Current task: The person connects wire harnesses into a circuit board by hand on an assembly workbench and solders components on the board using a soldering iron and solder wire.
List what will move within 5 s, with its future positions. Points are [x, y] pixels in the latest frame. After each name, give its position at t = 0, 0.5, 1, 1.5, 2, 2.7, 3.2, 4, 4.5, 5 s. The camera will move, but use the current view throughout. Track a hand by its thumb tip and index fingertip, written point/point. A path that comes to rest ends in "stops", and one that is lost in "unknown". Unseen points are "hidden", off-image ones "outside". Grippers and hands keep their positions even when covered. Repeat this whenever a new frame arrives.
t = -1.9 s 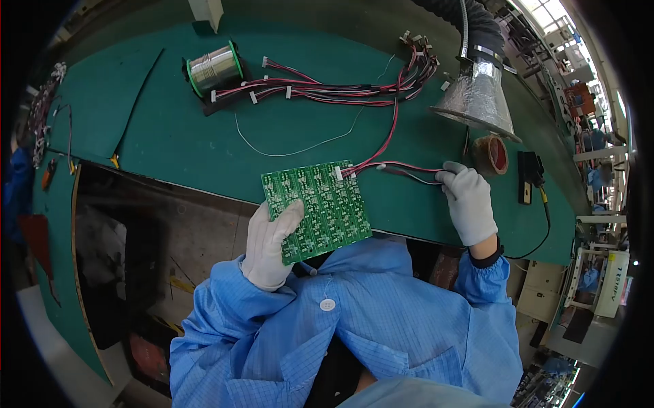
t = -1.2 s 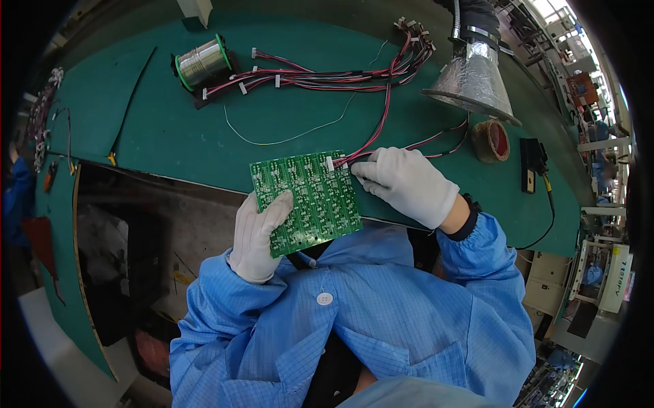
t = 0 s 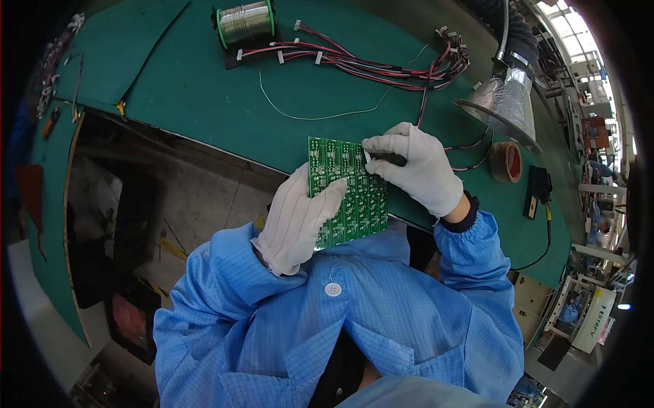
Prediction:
green circuit board panel: [347, 192] [349, 192] [351, 193] [356, 197] [372, 203] [351, 186] [347, 187] [347, 189] [354, 197] [360, 197]
red and black wire harness: [455, 158] [455, 159] [457, 160] [458, 161] [484, 144] [461, 149] [445, 153] [445, 154] hidden hidden
red and black wire harness: hidden hidden hidden hidden hidden [335, 53] [448, 134] [458, 137] [448, 131] [435, 123]
left hand: [337, 203]/[347, 184] [343, 190]/[349, 178] [348, 194]/[352, 178] [356, 211]/[359, 192] [367, 224]/[363, 189] [338, 190]/[345, 177] [329, 199]/[337, 184] [329, 200]/[334, 185] [347, 201]/[349, 184] [361, 193]/[359, 176]
right hand: [372, 169]/[367, 146] [373, 169]/[368, 147] [374, 170]/[370, 149] [377, 172]/[375, 148] [394, 197]/[391, 169] [316, 43]/[320, 42] [465, 185]/[463, 180] [428, 197]/[426, 182] [392, 181]/[394, 154] [372, 171]/[368, 144]

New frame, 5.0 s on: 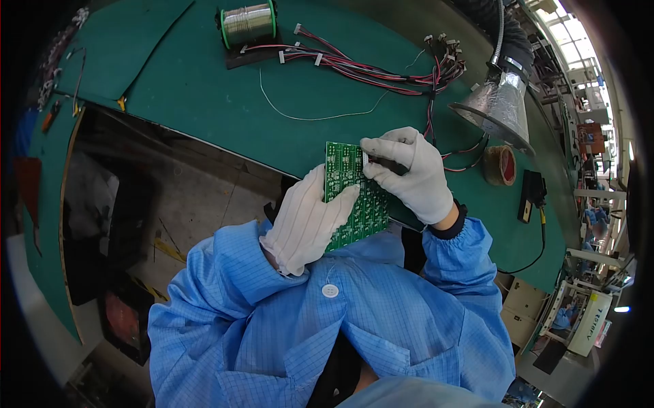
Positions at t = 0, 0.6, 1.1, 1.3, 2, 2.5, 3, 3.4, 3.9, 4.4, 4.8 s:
green circuit board panel: [356, 196] [356, 194] [357, 194] [359, 195] [372, 200] [352, 186] [349, 181] [351, 182] [355, 184] [366, 190] [368, 188]
red and black wire harness: [429, 124] [428, 121] [427, 122] [427, 121] [435, 104] hidden hidden hidden hidden hidden hidden
red and black wire harness: hidden hidden hidden hidden hidden [339, 61] [440, 103] [444, 132] [443, 134] [446, 127] [445, 126]
left hand: [356, 191]/[355, 175] [354, 204]/[363, 185] [352, 212]/[365, 188] [353, 211]/[365, 192] [371, 215]/[361, 186] [342, 179]/[345, 175] [337, 174]/[341, 170] [339, 181]/[347, 177] [348, 176]/[354, 168] [360, 194]/[364, 176] [364, 201]/[370, 181]
right hand: [367, 171]/[364, 144] [372, 171]/[369, 143] [374, 171]/[369, 145] [374, 172]/[371, 145] [388, 190]/[391, 163] [329, 63]/[334, 53] [418, 146]/[413, 138] [389, 174]/[371, 163] [380, 182]/[373, 165] [369, 163]/[362, 137] [372, 162]/[366, 136]

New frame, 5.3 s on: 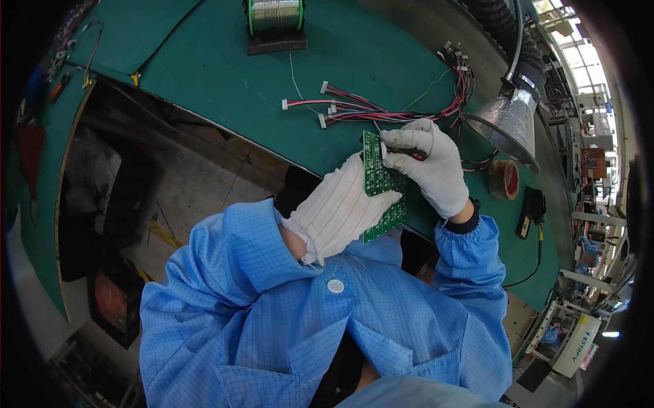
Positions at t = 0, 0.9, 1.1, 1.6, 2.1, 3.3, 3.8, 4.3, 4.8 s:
green circuit board panel: [382, 187] [397, 192] [399, 194] [373, 189] [371, 187] [370, 189] [372, 189] [375, 190] [379, 190]
red and black wire harness: [456, 133] [442, 177] [444, 179] hidden hidden hidden hidden hidden hidden
red and black wire harness: hidden hidden hidden [357, 95] [398, 97] [448, 133] [450, 131] [454, 136] [451, 137]
left hand: [379, 209]/[393, 193] [399, 214]/[385, 174] [399, 215]/[388, 175] [371, 193]/[371, 167] [365, 189]/[366, 174] [366, 192]/[371, 179] [370, 196]/[372, 178] [376, 196]/[379, 175] [368, 202]/[378, 187]
right hand: [386, 162]/[383, 136] [406, 185]/[402, 151] [408, 187]/[403, 153] [351, 84]/[343, 75] [337, 77]/[325, 66] [381, 155]/[363, 141] [370, 163]/[365, 146] [366, 162]/[360, 140] [367, 163]/[363, 137]

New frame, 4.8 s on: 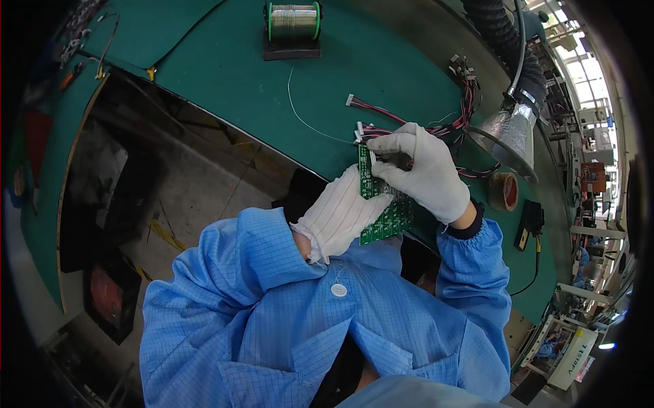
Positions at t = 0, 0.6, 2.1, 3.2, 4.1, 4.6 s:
green circuit board panel: [385, 196] [387, 197] [400, 201] [398, 197] [399, 216] [364, 117]
red and black wire harness: [455, 148] [454, 149] [416, 152] [414, 152] hidden hidden
bundle of wire harnesses: [437, 130] [437, 130] [437, 130] [437, 130] [437, 130] [463, 120]
left hand: [375, 207]/[385, 194] [369, 216]/[392, 201] [389, 221]/[383, 193] [390, 208]/[381, 184] [401, 193]/[396, 172] [354, 26]/[353, 43]
right hand: [376, 170]/[373, 146] [379, 170]/[376, 148] [399, 191]/[403, 161] [389, 183]/[395, 152] [431, 171]/[430, 138] [415, 142]/[433, 101]

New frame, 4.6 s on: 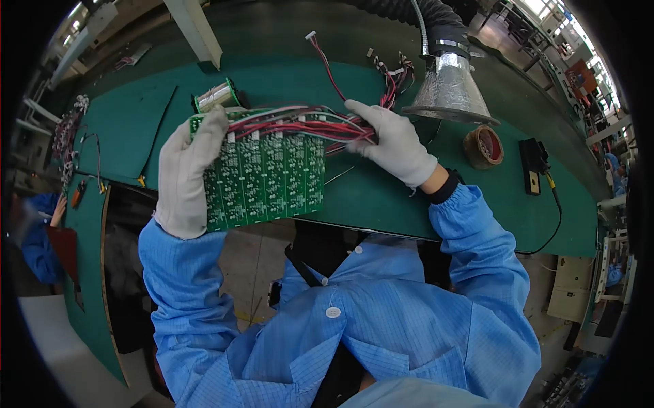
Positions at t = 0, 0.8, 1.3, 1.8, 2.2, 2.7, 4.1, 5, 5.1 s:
green circuit board panel: [262, 168] [249, 226] [205, 229] [208, 235] [227, 241] [146, 228] hidden [105, 292] [99, 265]
bundle of wire harnesses: [373, 112] [337, 132] [328, 124] [314, 124] [308, 138] [348, 59] [256, 7] [261, 52] [262, 56]
left hand: [211, 117]/[231, 119] [236, 220]/[239, 199] [205, 239]/[196, 213] [208, 256]/[198, 223] [227, 271]/[222, 241] [136, 270]/[131, 221] unknown
right hand: [352, 152]/[351, 107] [326, 157]/[326, 111] [326, 118]/[320, 104] [281, 140]/[315, 130] [278, 171]/[279, 134] [316, 48]/[319, 57] [226, 24]/[241, 11] [114, 175]/[125, 191] [134, 229]/[143, 241]

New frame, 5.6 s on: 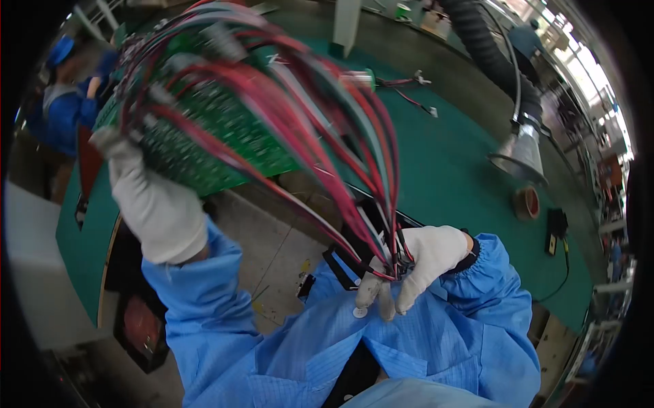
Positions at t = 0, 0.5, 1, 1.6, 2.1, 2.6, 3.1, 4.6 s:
green circuit board panel: [209, 122] [464, 210] [481, 193] [495, 201] [487, 230] [478, 204] [451, 192] [452, 191]
red and black wire harness: hidden hidden hidden [511, 222] [513, 243] [565, 229] [585, 264] hidden
left hand: [101, 158]/[107, 126] [444, 195]/[453, 176] [477, 172]/[464, 162] [495, 187]/[482, 173] [475, 238]/[490, 223] [474, 192]/[472, 181] [450, 158]/[437, 168] [248, 62]/[256, 49]
right hand: [402, 318]/[358, 302] [552, 261]/[552, 252] [526, 226]/[531, 205] [532, 249]/[540, 240] [530, 237]/[528, 229] [584, 228]/[580, 225] unknown

